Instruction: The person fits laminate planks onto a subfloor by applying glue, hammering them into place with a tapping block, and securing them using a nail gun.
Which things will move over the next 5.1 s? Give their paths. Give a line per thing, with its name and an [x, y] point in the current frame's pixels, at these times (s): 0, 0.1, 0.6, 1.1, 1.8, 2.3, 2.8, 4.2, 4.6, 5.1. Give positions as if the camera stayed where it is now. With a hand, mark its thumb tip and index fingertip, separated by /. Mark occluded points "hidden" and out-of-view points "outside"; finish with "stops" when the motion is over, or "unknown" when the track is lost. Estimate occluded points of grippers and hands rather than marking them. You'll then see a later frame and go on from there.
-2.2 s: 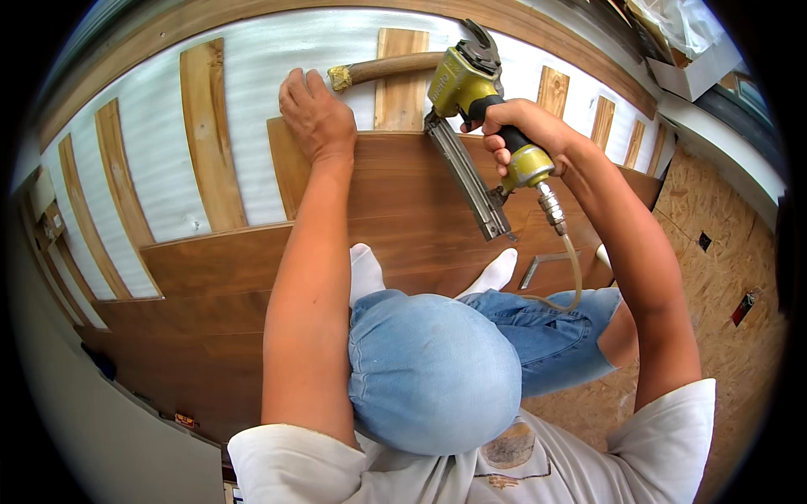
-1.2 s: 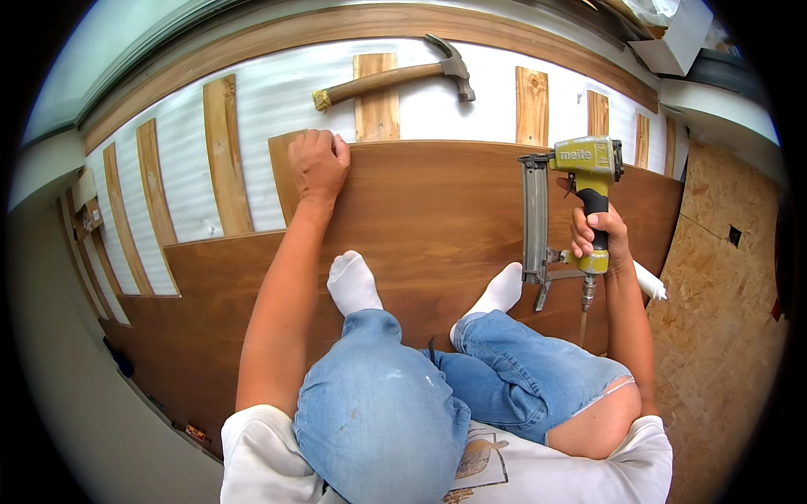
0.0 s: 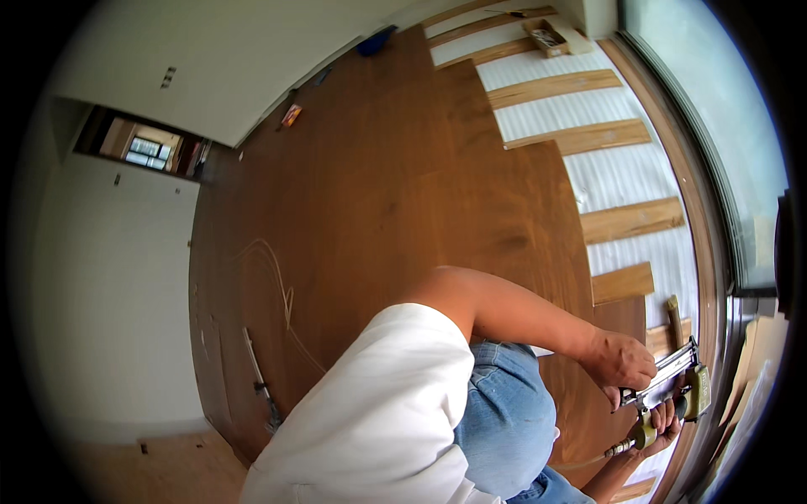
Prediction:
yellow-green pneumatic nail gun: [668, 393] [668, 361] [661, 295] [646, 361] [638, 384] [662, 341] hidden hidden hidden hidden
small red and white nail box: [291, 116] [291, 116] [291, 116] [291, 116] [291, 116] [291, 116] [291, 116] [318, 116] [441, 149] [501, 207]
left hand: [603, 408]/[629, 382] [596, 396]/[623, 364] [522, 359]/[502, 327] [371, 273]/[366, 274] [343, 262]/[338, 254] [319, 216]/[310, 212] [302, 195]/[293, 197] [308, 195]/[300, 197] [306, 195]/[296, 196] [314, 200]/[311, 203]
right hand: [675, 415]/[680, 381] [681, 387]/[681, 347] [688, 299]/[683, 279] [618, 378]/[654, 361] [605, 403]/[634, 402] [641, 328]/[667, 318] [394, 113]/[397, 103] [329, 120]/[332, 112] [455, 161]/[456, 148] [520, 216]/[523, 209]

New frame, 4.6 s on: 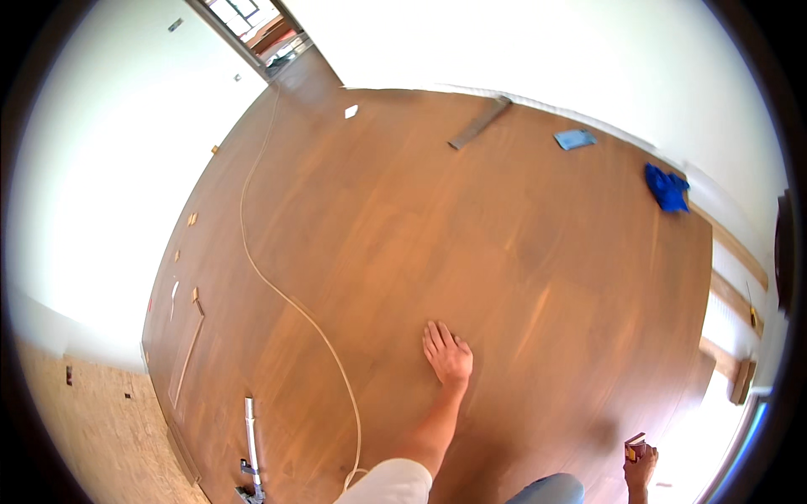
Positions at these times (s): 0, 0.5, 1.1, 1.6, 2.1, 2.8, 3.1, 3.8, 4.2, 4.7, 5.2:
small red and white nail box: [634, 447] [612, 503] outside outside stops
left hand: [458, 336]/[439, 322] [463, 351]/[449, 337] [615, 498]/[617, 494] [619, 483]/[620, 478] [630, 486]/[632, 481] unknown
right hand: [629, 458]/[640, 449] outside/[619, 503] outside outside outside unknown

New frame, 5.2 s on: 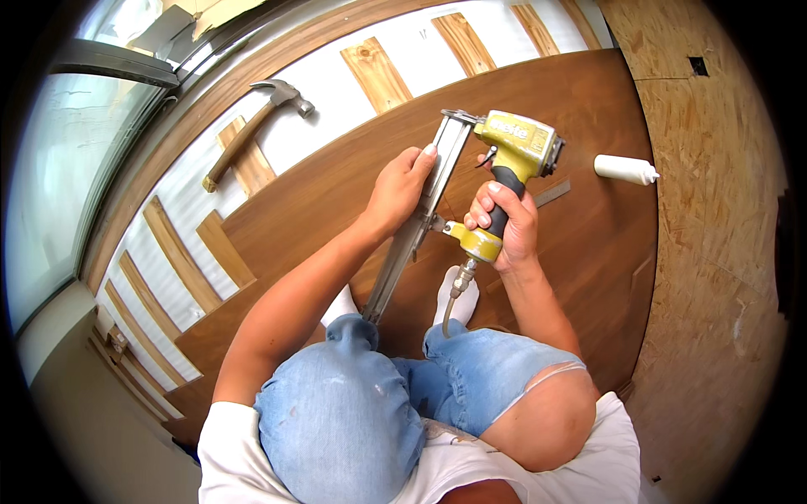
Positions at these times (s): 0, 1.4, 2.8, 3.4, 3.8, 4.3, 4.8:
yellow-green pneumatic nail gun: [492, 176] [247, 159] [380, 82] [397, 67] [407, 65] [456, 52] [496, 40]
left hand: [431, 155]/[432, 169] [296, 289]/[287, 263] [291, 293]/[287, 269] [288, 297]/[285, 275] unknown
right hand: [499, 182]/[488, 159] [269, 141]/[276, 149] [405, 81]/[407, 91] [421, 73]/[426, 81] [432, 71]/[437, 76] [477, 55]/[479, 62] [501, 44]/[507, 49]

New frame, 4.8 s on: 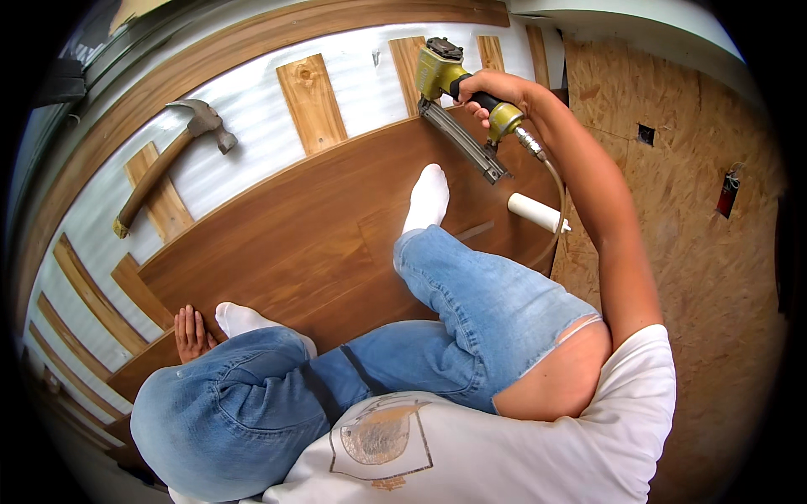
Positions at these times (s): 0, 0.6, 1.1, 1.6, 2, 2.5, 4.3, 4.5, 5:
yellow-green pneumatic nail gun: [462, 101] [477, 99] [501, 98] [530, 94] [531, 95] [521, 127] [481, 167] stops
left hand: [204, 331]/[196, 311] [198, 336]/[192, 310] [196, 341]/[187, 317] [194, 340]/[183, 316] [197, 344]/[184, 320] [202, 350]/[187, 327] [191, 176]/[186, 168] [207, 181]/[207, 174] [288, 237]/[284, 220]
right hand: [462, 97]/[465, 102] [480, 97]/[480, 101] [502, 92]/[501, 97] [529, 88]/[528, 94] [529, 89]/[530, 93] [513, 137]/[527, 119] [459, 312]/[440, 290] [438, 370]/[425, 355] [432, 429]/[427, 418]

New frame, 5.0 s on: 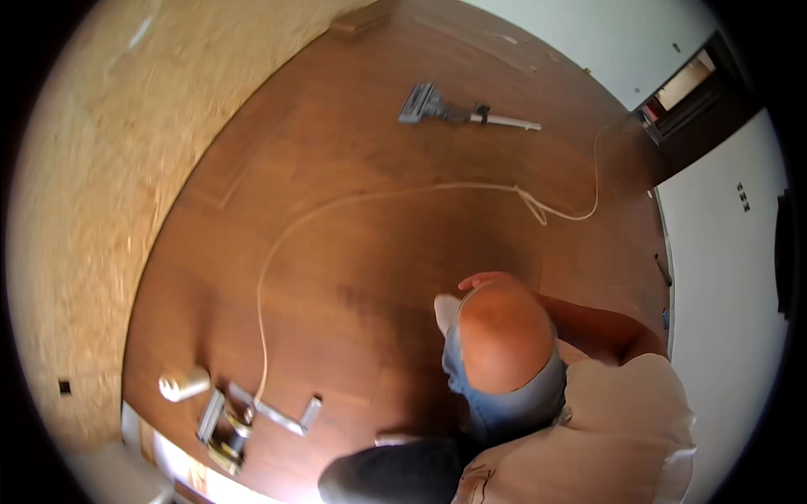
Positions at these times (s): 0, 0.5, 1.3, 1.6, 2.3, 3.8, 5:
long brown laminate plank: [473, 44] [473, 44] [473, 44] [473, 44] [473, 44] [473, 44] [507, 2]
left hand: [380, 474]/[375, 474] [365, 489]/[350, 486] [366, 395]/[361, 426] [395, 64]/[389, 77] [577, 55]/[574, 68] [608, 63]/[595, 59] [599, 46]/[597, 55]
right hand: [473, 284]/[460, 290] [499, 258]/[503, 267] [679, 206]/[675, 215] [687, 210]/[682, 218] [651, 97]/[649, 103] [534, 108]/[534, 111] outside

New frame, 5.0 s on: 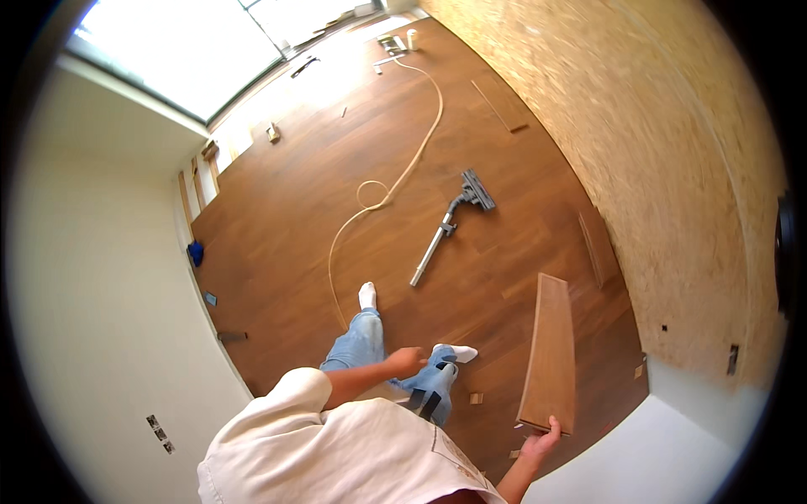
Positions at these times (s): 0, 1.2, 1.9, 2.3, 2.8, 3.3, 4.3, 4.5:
long brown laminate plank: [551, 350] [236, 186] [255, 77] [288, 43] [311, 17] [349, 37] [368, 36] [363, 38]
left hand: [427, 361]/[422, 358] [215, 189]/[228, 194] [222, 86]/[230, 88] [245, 28]/[254, 36] [236, 29]/[249, 37] [306, 49]/[305, 50] [338, 58]/[334, 61] [332, 58]/[329, 64]
right hand: [553, 418]/[556, 408] [334, 92]/[335, 102] [316, 63]/[316, 74] [320, 28]/[308, 41] [345, 15]/[338, 28] [374, 30]/[374, 41] [347, 50]/[352, 56] [345, 55]/[351, 60]

